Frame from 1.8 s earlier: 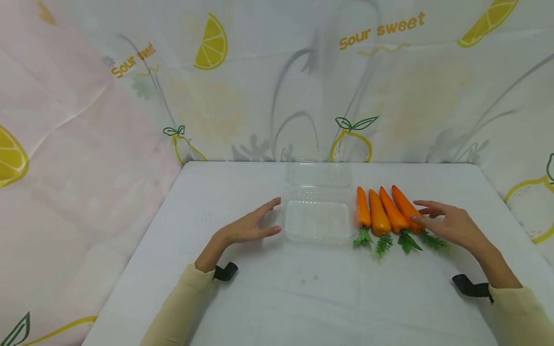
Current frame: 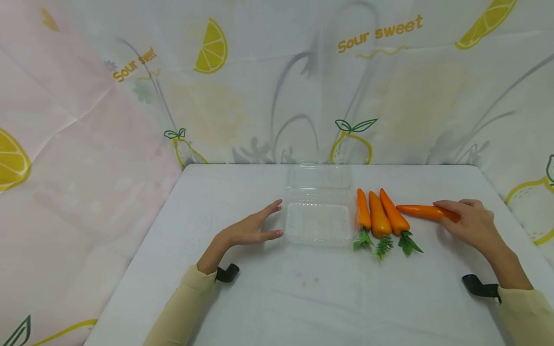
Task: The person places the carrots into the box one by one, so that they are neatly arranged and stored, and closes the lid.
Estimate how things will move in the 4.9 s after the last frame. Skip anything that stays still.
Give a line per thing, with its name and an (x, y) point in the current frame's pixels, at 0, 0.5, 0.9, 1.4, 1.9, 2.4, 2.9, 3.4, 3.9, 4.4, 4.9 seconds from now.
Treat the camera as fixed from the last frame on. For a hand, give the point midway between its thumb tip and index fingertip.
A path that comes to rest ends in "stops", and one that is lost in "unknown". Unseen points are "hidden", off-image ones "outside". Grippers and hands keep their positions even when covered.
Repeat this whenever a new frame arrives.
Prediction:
orange carrot with feathery leaves: (430, 212) (434, 215) (435, 219) (439, 222) (439, 222) (437, 222) (437, 221) (435, 221) (425, 214) (397, 206) (368, 204)
right hand: (437, 213) (440, 212) (439, 213) (441, 215) (433, 211) (436, 209) (436, 210) (433, 208) (421, 201) (392, 193) (361, 192)

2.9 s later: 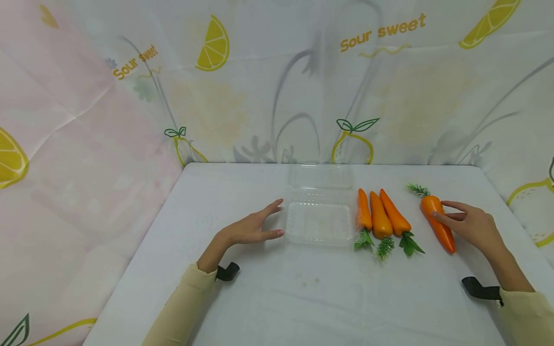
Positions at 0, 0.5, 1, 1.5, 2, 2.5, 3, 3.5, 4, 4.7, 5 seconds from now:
orange carrot with feathery leaves: (438, 222) (437, 221) (426, 215) (399, 207) (370, 204) (349, 203) (333, 212) (327, 221) (324, 229) stops
right hand: (437, 211) (435, 209) (422, 202) (394, 193) (362, 192) (338, 193) (320, 207) (312, 217) (308, 227) (308, 231) (314, 223)

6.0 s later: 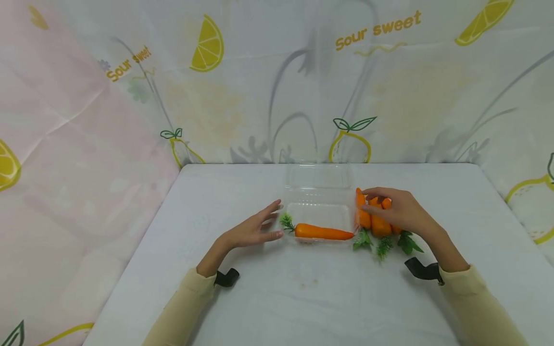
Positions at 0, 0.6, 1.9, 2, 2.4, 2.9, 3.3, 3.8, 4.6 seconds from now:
orange carrot with broad leaves: (392, 213) (392, 214) (398, 214) (400, 214) (407, 215) (414, 217) (419, 217) (424, 216) (428, 222)
right hand: (360, 203) (378, 207) (398, 214) (399, 214) (406, 214) (413, 215) (417, 215) (423, 215) (431, 218)

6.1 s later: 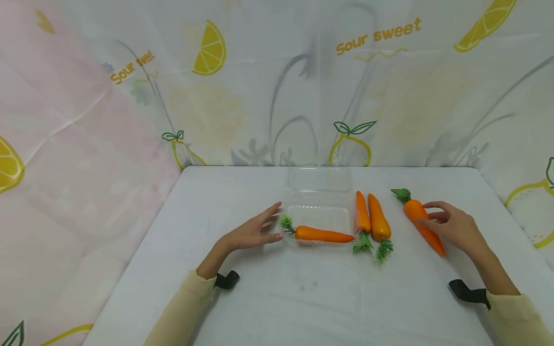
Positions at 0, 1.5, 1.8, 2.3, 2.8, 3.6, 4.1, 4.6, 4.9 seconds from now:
orange carrot with broad leaves: (424, 226) (399, 213) (383, 209) (358, 207) (340, 206) (326, 217) (325, 224) stops
right hand: (418, 214) (393, 202) (376, 199) (349, 199) (329, 200) (312, 215) (311, 221) (311, 221) (317, 215)

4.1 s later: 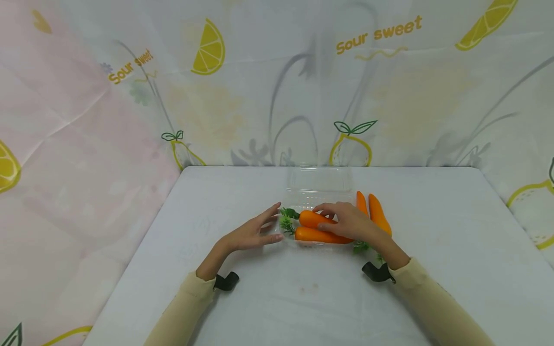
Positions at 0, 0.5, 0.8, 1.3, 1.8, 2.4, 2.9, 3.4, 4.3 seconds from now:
plump light orange carrot with feathery leaves: (379, 216) (379, 216) (379, 216) (379, 216) (379, 216) (380, 219) (381, 220) (385, 220) (397, 221)
right hand: (311, 221) (311, 221) (317, 216) (332, 207) (353, 205) (367, 216) (372, 222) (379, 222) (394, 223)

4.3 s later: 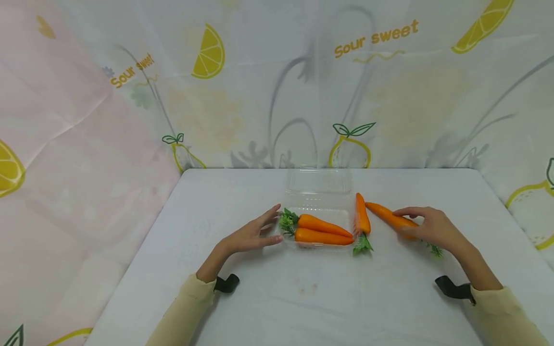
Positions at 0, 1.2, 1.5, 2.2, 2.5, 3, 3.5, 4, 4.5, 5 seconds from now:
plump light orange carrot with feathery leaves: (395, 221) (405, 228) (406, 229) (404, 230) (403, 229) (400, 229) (400, 228) (399, 225) (388, 215) (366, 204)
right hand: (393, 224) (407, 224) (406, 227) (401, 225) (399, 216) (397, 217) (395, 216) (391, 213) (383, 204) (362, 195)

